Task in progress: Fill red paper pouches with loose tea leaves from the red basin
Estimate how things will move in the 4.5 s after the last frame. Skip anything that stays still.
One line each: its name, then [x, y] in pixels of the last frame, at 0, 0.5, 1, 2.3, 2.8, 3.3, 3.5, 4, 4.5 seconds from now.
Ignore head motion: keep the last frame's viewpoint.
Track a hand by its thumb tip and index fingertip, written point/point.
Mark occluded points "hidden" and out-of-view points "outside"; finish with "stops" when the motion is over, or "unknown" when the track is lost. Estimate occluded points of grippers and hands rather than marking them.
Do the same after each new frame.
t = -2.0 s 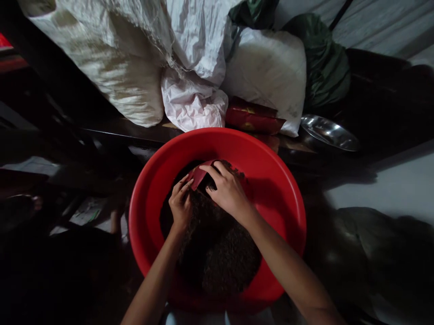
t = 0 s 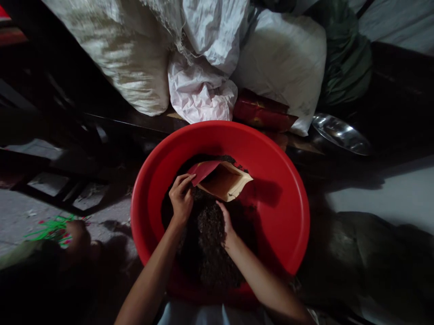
red paper pouch with gold emblem: [219, 180] [219, 176] [209, 171] [222, 176] [221, 175] [221, 173] [220, 174] [215, 174] [217, 176]
dark loose tea leaves: [212, 229] [246, 226] [237, 166] [211, 239] [216, 234] [245, 229] [261, 221] [254, 159] [211, 238]
left hand: [190, 184]/[196, 176] [190, 183]/[195, 174] [190, 182]/[195, 174] [197, 179]/[200, 175] stops
right hand: [216, 201]/[207, 202] [254, 204]/[238, 198] [259, 151]/[245, 147] [206, 200]/[207, 194] [224, 206]/[218, 211] [249, 213]/[240, 208] [270, 200]/[259, 195] [275, 142]/[260, 135] [298, 132]/[267, 120]

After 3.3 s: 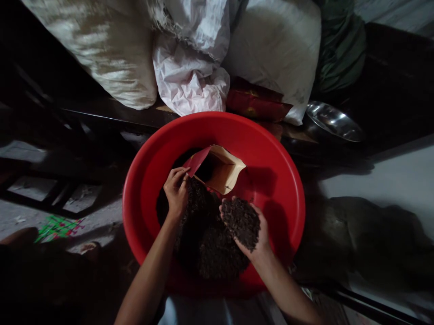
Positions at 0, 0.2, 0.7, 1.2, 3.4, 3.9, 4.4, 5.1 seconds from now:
red paper pouch with gold emblem: [214, 168] [214, 168] [209, 169] [211, 171] [213, 174] [211, 173] [212, 174] [200, 161]
dark loose tea leaves: [241, 222] [257, 214] [247, 151] [205, 236] [205, 236] [205, 236] [226, 233] [209, 229]
right hand: [245, 206]/[236, 202] [265, 192]/[254, 188] [269, 131]/[253, 125] [293, 118]/[260, 106] unknown

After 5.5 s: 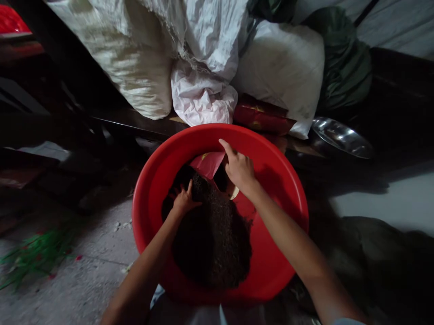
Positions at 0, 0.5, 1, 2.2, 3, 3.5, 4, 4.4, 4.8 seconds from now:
red paper pouch with gold emblem: [213, 170] [217, 169] [222, 171] [203, 184] [210, 182] [225, 176] [223, 184] stops
dark loose tea leaves: [212, 235] [212, 235] [212, 235] [189, 193] [218, 235] stops
left hand: [203, 203]/[191, 180] [196, 212]/[199, 195] [187, 249]/[204, 218] [200, 203]/[193, 186] unknown
right hand: [230, 159]/[220, 144] [231, 144]/[226, 149] [234, 154]/[230, 155] [209, 177]/[206, 178] [226, 189]/[227, 191] [247, 170]/[245, 174] [246, 174]/[246, 182] [245, 175]/[244, 182] [246, 179]/[243, 183]

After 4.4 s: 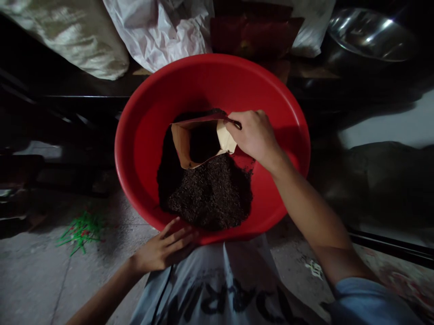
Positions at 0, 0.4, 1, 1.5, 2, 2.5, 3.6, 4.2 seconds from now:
red paper pouch with gold emblem: [202, 140] [205, 142] [205, 145] [198, 135] [205, 129] [213, 118] [197, 109] [197, 109]
left hand: [185, 248]/[197, 246] [184, 253]/[192, 250] [168, 195]/[173, 194] [172, 131]/[186, 120] [175, 107]/[183, 108] [188, 103]/[192, 112] [147, 59]/[160, 74] [193, 183]/[181, 167]
right hand: [226, 120]/[228, 130] [227, 124]/[228, 131] [228, 127]/[228, 135] [225, 121]/[225, 131] [235, 140]/[234, 142] [236, 113]/[233, 119] [230, 106]/[234, 94] [220, 182]/[228, 171]

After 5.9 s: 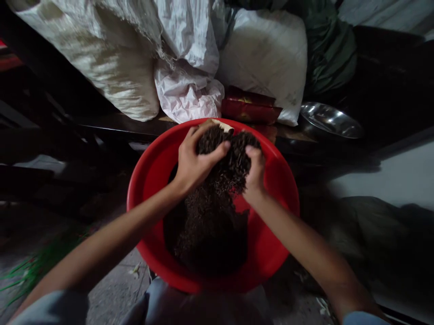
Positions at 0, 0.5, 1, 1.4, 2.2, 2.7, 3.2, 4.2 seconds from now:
dark loose tea leaves: [228, 149] [229, 97] [218, 95] [215, 113] [205, 228] [205, 213] [201, 204] [215, 151]
right hand: [248, 145]/[238, 137] [255, 74]/[232, 88] [208, 94]/[213, 96] [207, 103]/[207, 105] [236, 177]/[239, 173] [217, 194]/[219, 187] [211, 195]/[207, 190] [226, 139]/[221, 137]

